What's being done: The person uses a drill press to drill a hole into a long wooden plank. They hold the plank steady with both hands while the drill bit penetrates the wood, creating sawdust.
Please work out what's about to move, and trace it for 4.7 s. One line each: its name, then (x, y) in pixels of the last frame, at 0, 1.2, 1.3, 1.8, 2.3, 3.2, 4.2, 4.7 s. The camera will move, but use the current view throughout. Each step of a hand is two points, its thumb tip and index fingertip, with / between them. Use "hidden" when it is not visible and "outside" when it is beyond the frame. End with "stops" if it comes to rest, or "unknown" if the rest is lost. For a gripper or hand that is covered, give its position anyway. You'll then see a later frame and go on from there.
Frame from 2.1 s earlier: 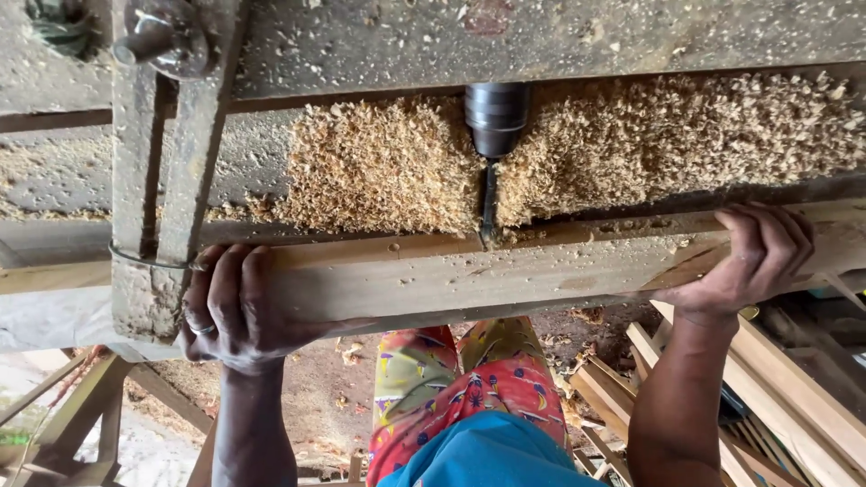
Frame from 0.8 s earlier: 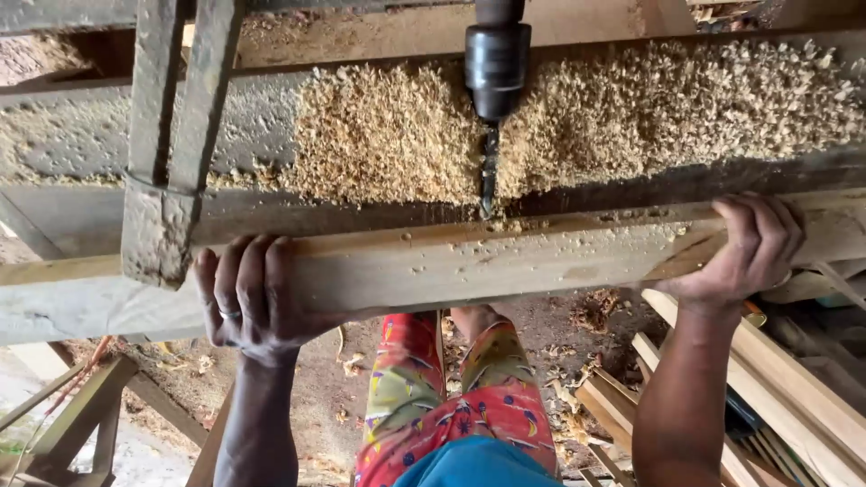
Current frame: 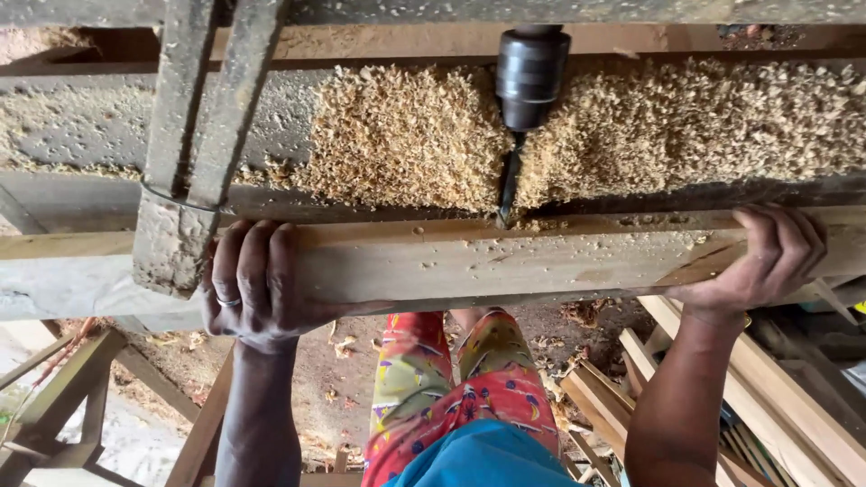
left hand: (366, 304)/(284, 228) (357, 297)/(280, 223) (343, 281)/(280, 223) (379, 289)/(272, 218) (324, 294)/(293, 240) (343, 290)/(290, 226) (357, 291)/(287, 218) (367, 287)/(283, 211)
right hand: (659, 308)/(740, 209) (668, 300)/(738, 207) (659, 303)/(740, 205) (684, 272)/(750, 197) (679, 314)/(736, 227) (683, 303)/(746, 214) (677, 306)/(755, 207) (666, 301)/(767, 193)

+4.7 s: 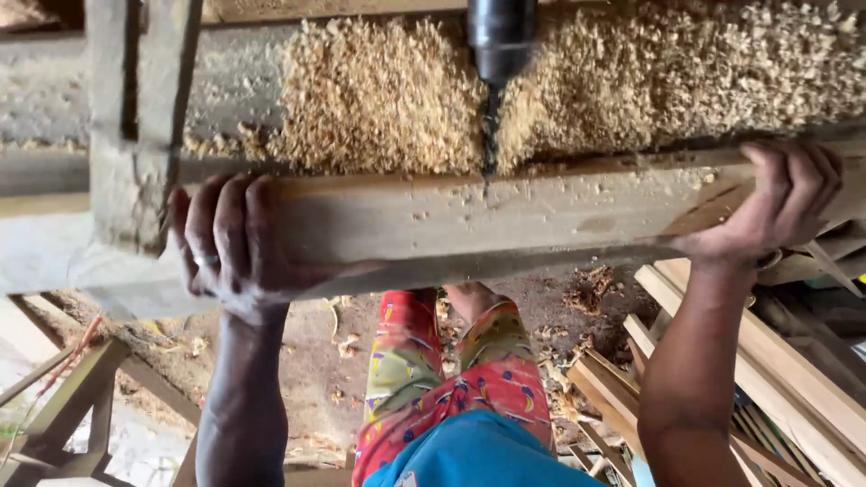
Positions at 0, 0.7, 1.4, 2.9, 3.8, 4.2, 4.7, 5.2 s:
left hand: (350, 254)/(262, 181) (347, 272)/(279, 207) (351, 280)/(278, 212) (345, 276)/(278, 200) (310, 257)/(279, 196) (325, 255)/(278, 198) (309, 237)/(277, 190) (316, 234)/(270, 185)
right hand: (655, 261)/(753, 145) (652, 275)/(736, 176) (666, 276)/(737, 181) (657, 273)/(738, 173) (653, 274)/(739, 167) (667, 273)/(741, 168) (729, 227)/(740, 160) (725, 221)/(744, 154)

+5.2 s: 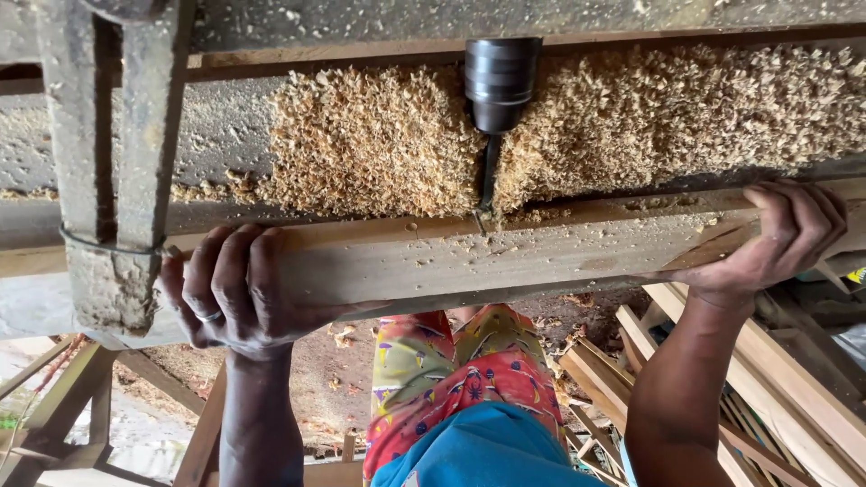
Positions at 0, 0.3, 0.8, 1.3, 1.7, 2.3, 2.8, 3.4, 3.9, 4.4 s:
long wooden plank: (482, 256) (479, 251) (485, 251) (476, 257) (479, 266) (481, 251) (474, 254) (472, 272) (476, 258) (475, 254)
left hand: (314, 282)/(266, 231) (331, 285)/(266, 228) (340, 291)/(259, 223) (377, 308)/(257, 230) (326, 323)/(256, 235) (291, 256)/(253, 219) (316, 300)/(251, 234) (346, 337)/(241, 242) (362, 316)/(244, 226) (352, 298)/(224, 231)
right hand: (728, 263)/(750, 188) (689, 290)/(753, 185) (646, 280)/(759, 175) (675, 300)/(754, 192) (653, 307)/(746, 203) (664, 292)/(751, 183) (663, 294)/(738, 192) (619, 299)/(721, 207) (648, 301)/(745, 192) (631, 298)/(735, 187)

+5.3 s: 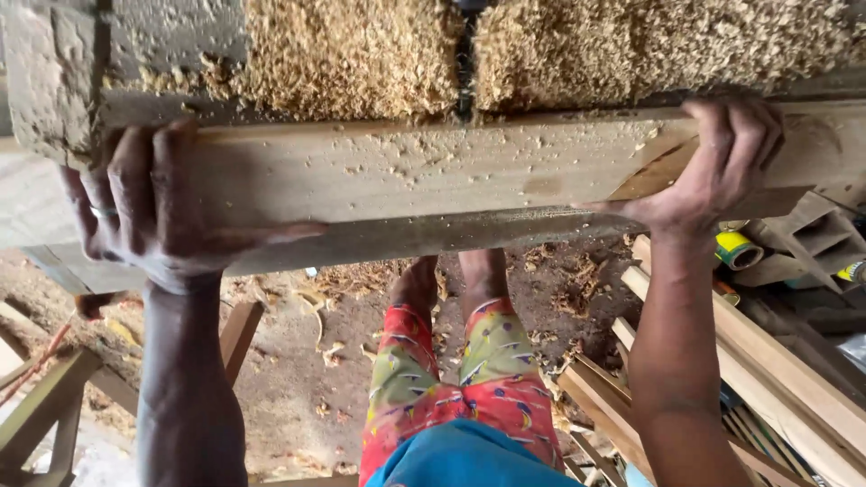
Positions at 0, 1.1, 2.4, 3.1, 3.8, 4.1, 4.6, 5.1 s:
long wooden plank: (433, 170) (404, 169) (426, 168) (438, 160) (443, 158) (449, 161) (435, 167) (429, 168)
left hand: (311, 229)/(181, 128) (296, 234)/(169, 139) (316, 218)/(175, 122) (293, 199)/(196, 117) (322, 195)/(205, 107) (310, 205)/(205, 109) (274, 190)/(199, 123) (273, 215)/(186, 129)
right hand: (593, 212)/(686, 106) (597, 213)/(672, 94) (611, 216)/(687, 103) (626, 220)/(705, 111) (633, 206)/(712, 100) (639, 212)/(714, 107) (617, 212)/(704, 109) (610, 218)/(692, 108)

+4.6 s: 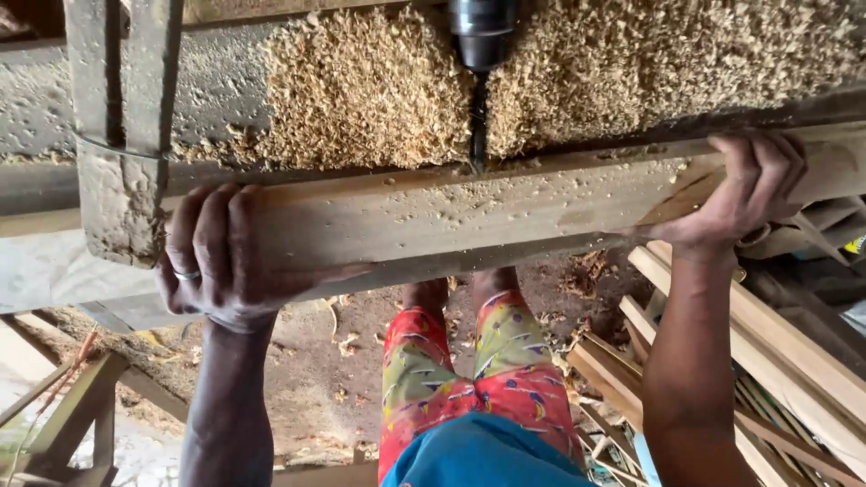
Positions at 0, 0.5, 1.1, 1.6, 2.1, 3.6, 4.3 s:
long wooden plank: (463, 211) (458, 214) (439, 220) (435, 222) (437, 217) (436, 221) (448, 218)
left hand: (319, 251)/(245, 191) (319, 273)/(234, 198) (330, 273)/(224, 207) (333, 285)/(221, 225) (292, 274)/(204, 210) (267, 299)/(185, 212) (309, 277)/(216, 220)
right hand: (634, 237)/(717, 137) (629, 246)/(705, 137) (608, 248)/(690, 144) (608, 244)/(682, 140) (642, 228)/(694, 131) (617, 235)/(680, 146) (650, 223)/(704, 125)

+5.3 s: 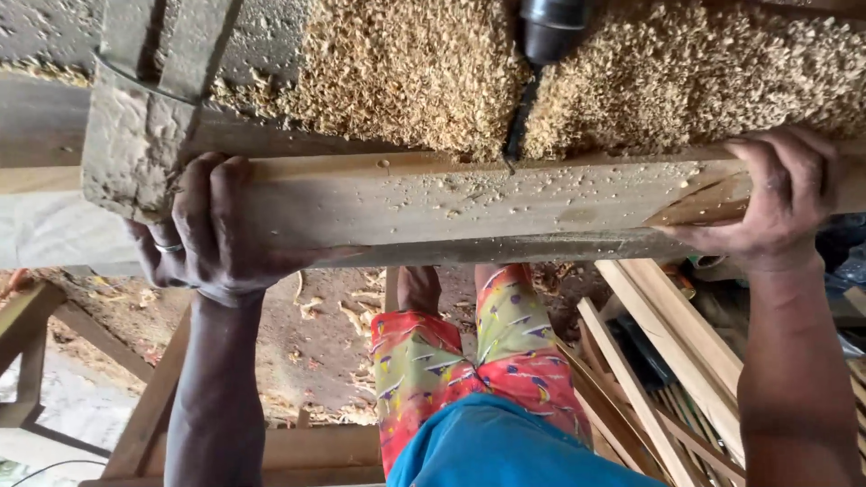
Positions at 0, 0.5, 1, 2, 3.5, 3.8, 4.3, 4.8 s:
long wooden plank: (463, 202) (471, 201) (492, 201) (465, 201) (509, 196) (473, 200) (444, 195) (493, 201)
left hand: (307, 236)/(236, 164) (313, 237)/(234, 164) (273, 209)/(268, 158) (299, 248)/(200, 176) (351, 240)/(273, 143) (285, 239)/(216, 147) (248, 245)/(164, 185) (277, 202)/(255, 152)
right hand: (668, 231)/(737, 139) (665, 227)/(741, 142) (677, 230)/(757, 146) (635, 246)/(718, 166) (668, 236)/(762, 153) (637, 243)/(732, 152) (618, 238)/(708, 152) (657, 238)/(744, 152)

